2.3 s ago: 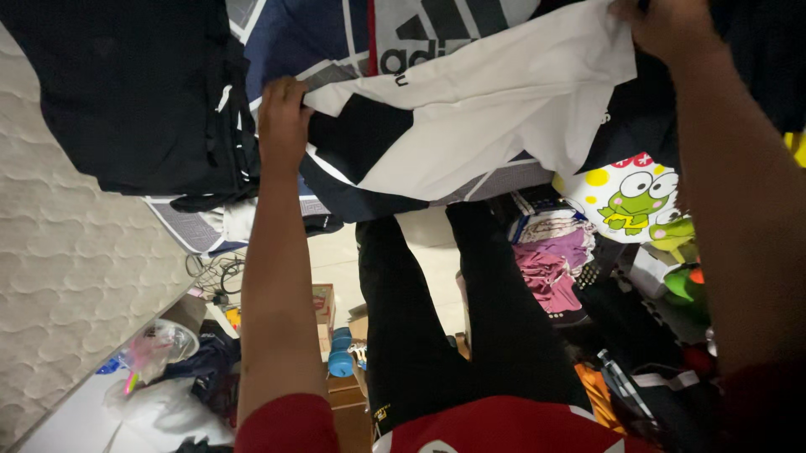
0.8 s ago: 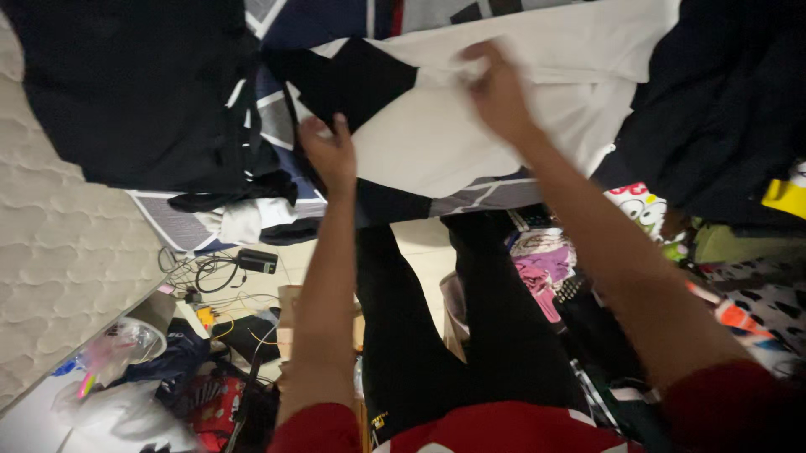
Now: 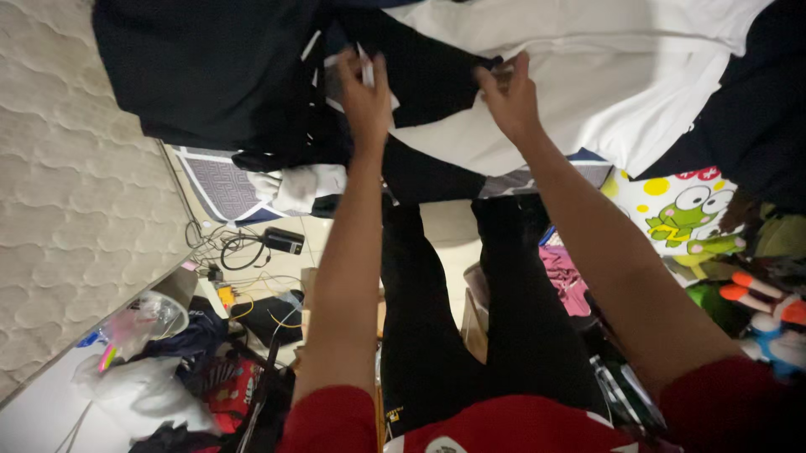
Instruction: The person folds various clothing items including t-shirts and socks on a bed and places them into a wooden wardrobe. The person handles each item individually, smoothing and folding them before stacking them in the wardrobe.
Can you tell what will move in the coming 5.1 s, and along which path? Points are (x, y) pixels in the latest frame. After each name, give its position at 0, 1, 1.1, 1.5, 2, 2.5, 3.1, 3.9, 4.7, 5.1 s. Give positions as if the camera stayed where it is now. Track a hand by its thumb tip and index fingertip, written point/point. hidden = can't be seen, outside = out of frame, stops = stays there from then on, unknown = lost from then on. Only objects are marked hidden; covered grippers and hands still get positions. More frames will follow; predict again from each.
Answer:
white New Balance t-shirt with black sleeves: (529, 88) (546, 72) (547, 76) (549, 77) (555, 79) (524, 94) (520, 113) (544, 75) (531, 92) (548, 77)
left hand: (379, 63)/(356, 50) (431, 140)/(446, 119) (436, 136)/(447, 118) (424, 103)/(422, 88) (419, 84)/(403, 68) (424, 175)/(384, 166) (438, 217)/(429, 210) (354, 87)/(361, 80) (376, 159)/(364, 155) (405, 93)/(390, 81)
right hand: (479, 79)/(500, 64) (510, 99)/(518, 92) (507, 100)/(504, 94) (505, 52)/(498, 31) (503, 40)/(508, 26) (552, 134)/(567, 117) (632, 170)/(644, 171) (762, 70)/(755, 71) (742, 122)/(744, 127) (522, 102)/(526, 89)

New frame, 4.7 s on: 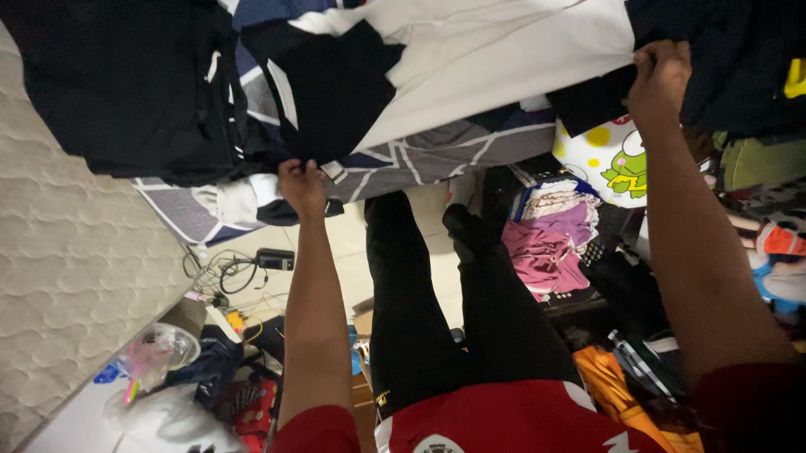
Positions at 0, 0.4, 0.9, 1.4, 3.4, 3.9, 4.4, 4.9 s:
white New Balance t-shirt with black sleeves: (435, 69) (443, 51) (434, 51) (436, 38) (376, 82) (341, 99) (291, 91) (326, 76)
left hand: (313, 161)/(301, 160) (313, 94)/(297, 85) (298, 75)/(293, 70) (310, 87)/(290, 83) (366, 173)/(361, 162) (320, 156)/(300, 165) (283, 187)/(261, 176) (328, 194)/(310, 178)
right hand: (645, 53)/(646, 57) (415, 79)/(414, 65) (377, 47)/(375, 53) (370, 79)/(374, 67) (320, 20)/(329, 29) unknown

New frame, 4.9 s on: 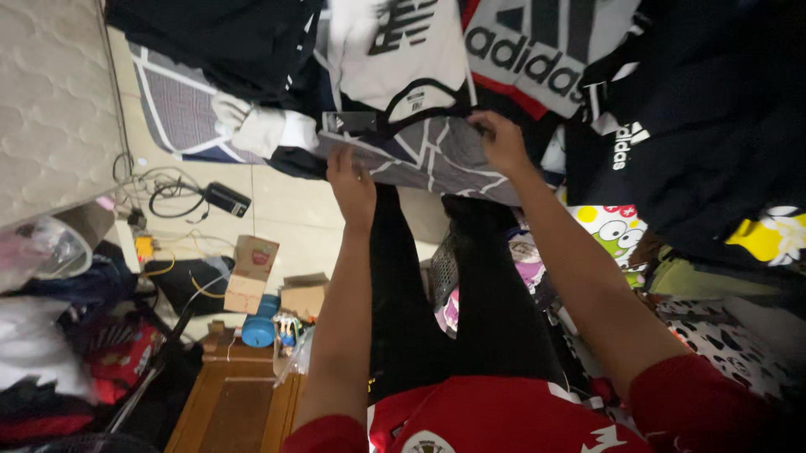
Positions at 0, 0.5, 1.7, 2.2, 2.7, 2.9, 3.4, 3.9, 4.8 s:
white New Balance t-shirt with black sleeves: (401, 50) (400, 55) (400, 91) (399, 82) (392, 59) (392, 69) (398, 77) (432, 87) (481, 171)
left hand: (359, 162)/(351, 139) (359, 148)/(356, 128) (353, 124)/(333, 114) (312, 33)/(326, 44) (323, 41)/(307, 38) (373, 122)/(339, 121) (390, 167)/(372, 167) (449, 185)/(435, 186) (511, 140)/(535, 122)
right hand: (487, 132)/(472, 114) (467, 108)/(474, 89) (471, 129)/(481, 115) outside unknown

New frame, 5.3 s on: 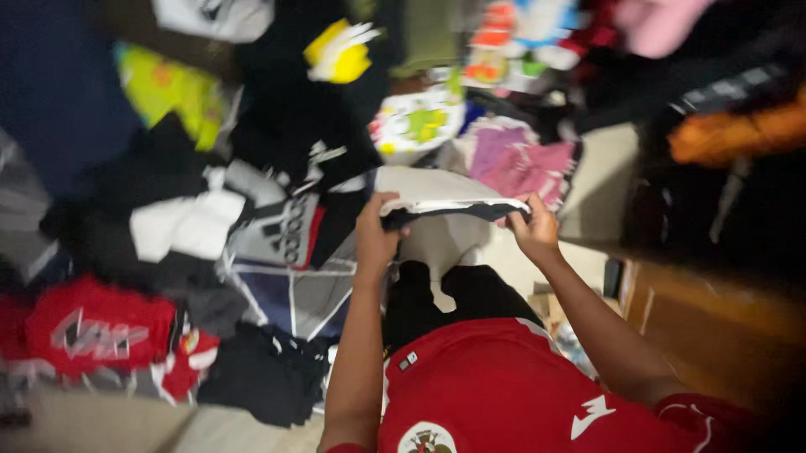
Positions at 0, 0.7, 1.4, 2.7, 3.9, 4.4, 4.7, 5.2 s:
white New Balance t-shirt with black sleeves: (447, 199) outside outside outside outside hidden hidden hidden
left hand: (402, 226)/(394, 199) outside outside unknown
right hand: (510, 208)/(509, 201) outside outside outside outside outside outside (602, 238)/(604, 233)

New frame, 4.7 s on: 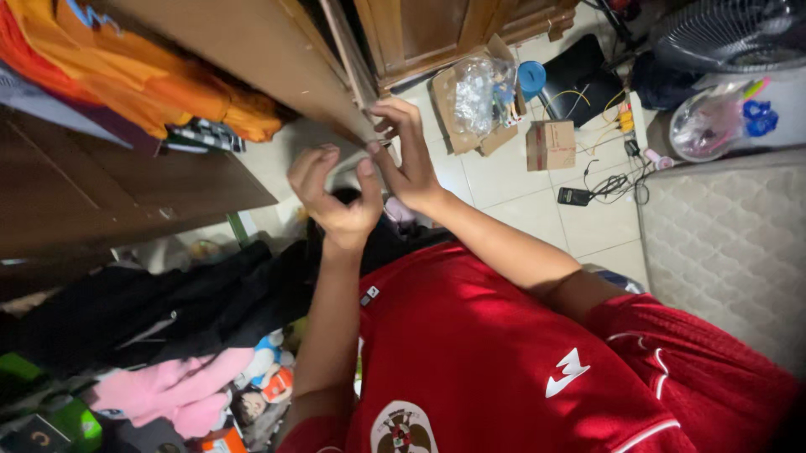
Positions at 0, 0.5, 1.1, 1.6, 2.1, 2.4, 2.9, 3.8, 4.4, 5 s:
white sock: hidden hidden (596, 341) (596, 341) (607, 340) (572, 366) (547, 391) stops
off-white crumpled sock: hidden hidden (617, 339) (617, 339) (622, 340) (632, 321) (616, 336) stops
black sock with white stripes: hidden hidden hidden hidden hidden (589, 331) (587, 333) (579, 332) (597, 353) outside
black sock with white stripes: hidden hidden hidden hidden hidden (580, 331) (583, 334) (574, 334) (592, 349) outside
plain black sock: hidden hidden hidden hidden hidden (596, 341) (574, 339) (563, 362) stops
left hand: (363, 162)/(330, 158) (371, 293)/(344, 293) (532, 383)/(528, 392) (578, 343)/(610, 338) (624, 338)/(632, 340) (644, 322)/(652, 320) (584, 335)/(590, 340) (570, 317)/(572, 316) (605, 327)/(600, 327) (775, 435)/(752, 439)
right hand: (380, 150)/(386, 116) (400, 266)/(395, 264) (525, 384)/(525, 387) (543, 339)/(539, 338) (605, 348)/(598, 346) (561, 383)/(553, 377) (562, 330)/(552, 332) (568, 344)/(561, 345) (594, 401)/(585, 394) outside

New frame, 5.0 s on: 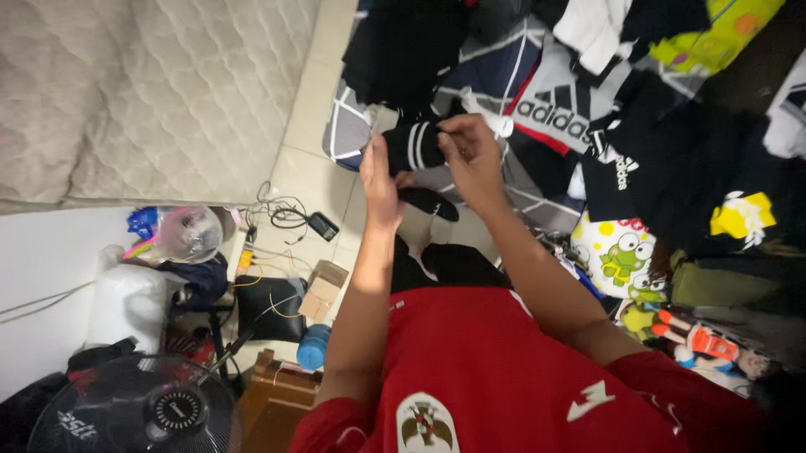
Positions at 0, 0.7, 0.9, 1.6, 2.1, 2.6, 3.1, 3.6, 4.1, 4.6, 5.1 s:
black sock with white stripes: (409, 148) (381, 134) (280, 106) (368, 109) (360, 171) (320, 207) (286, 237) (276, 288) (311, 264) (357, 204) (419, 191)
black sock with white stripes: (422, 146) (418, 130) (632, 77) (559, 69) (420, 146) (376, 203) (307, 229) (275, 289) (311, 261) (362, 201) (426, 186)
left hand: (374, 139)/(395, 138) (356, 108)/(353, 122) (258, 67)/(260, 67) (341, 76)/(366, 73) (325, 141)/(301, 107) (304, 186)/(309, 171) (297, 220)/(277, 211) (293, 265)/(294, 259) (289, 258)/(304, 244) (360, 202)/(350, 194) (403, 187)/(405, 174)
right hand: (440, 141)/(443, 129) (453, 119)/(448, 113) (632, 81)/(640, 54) (551, 67)/(572, 67) (417, 94)/(415, 73) (375, 162)/(361, 114) (331, 213)/(340, 202) (297, 275)/(286, 255) (319, 222)/(311, 226) (378, 202)/(369, 191) (435, 182)/(425, 173)

